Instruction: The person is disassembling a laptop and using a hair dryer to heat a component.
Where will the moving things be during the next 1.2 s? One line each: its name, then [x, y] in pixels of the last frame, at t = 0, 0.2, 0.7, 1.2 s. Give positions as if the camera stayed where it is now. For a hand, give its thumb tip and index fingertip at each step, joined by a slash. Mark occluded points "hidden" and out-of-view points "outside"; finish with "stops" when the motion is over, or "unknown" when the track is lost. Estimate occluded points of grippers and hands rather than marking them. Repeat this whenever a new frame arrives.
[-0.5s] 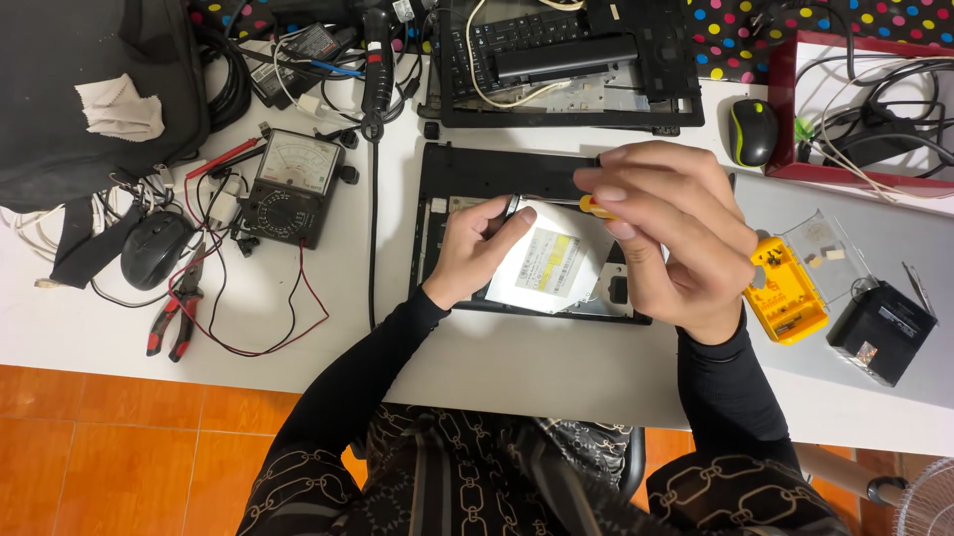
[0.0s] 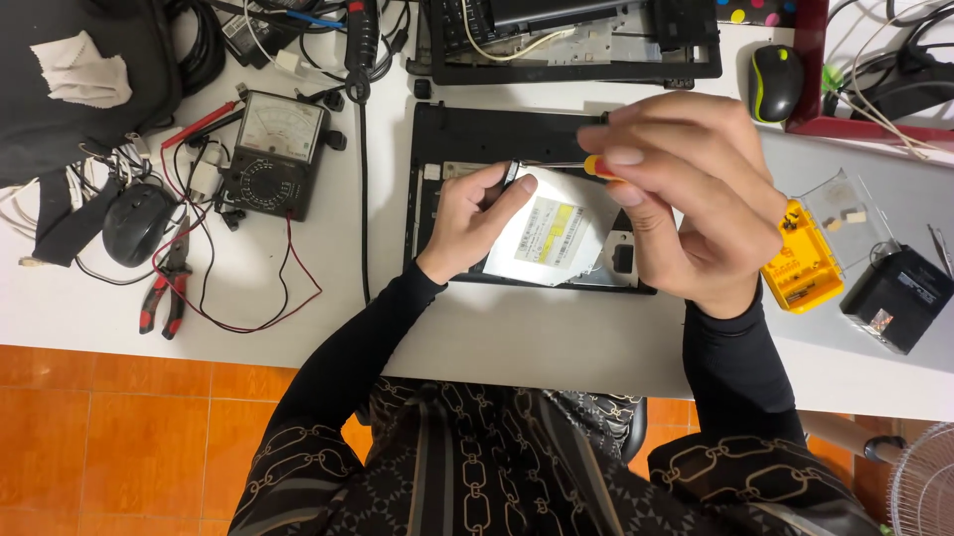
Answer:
left hand: [531, 185]/[536, 187] [534, 184]/[536, 190] [530, 183]/[541, 169] [522, 175]/[533, 158]
right hand: [599, 174]/[612, 150] [584, 191]/[615, 158] [593, 195]/[611, 158] [593, 197]/[605, 179]

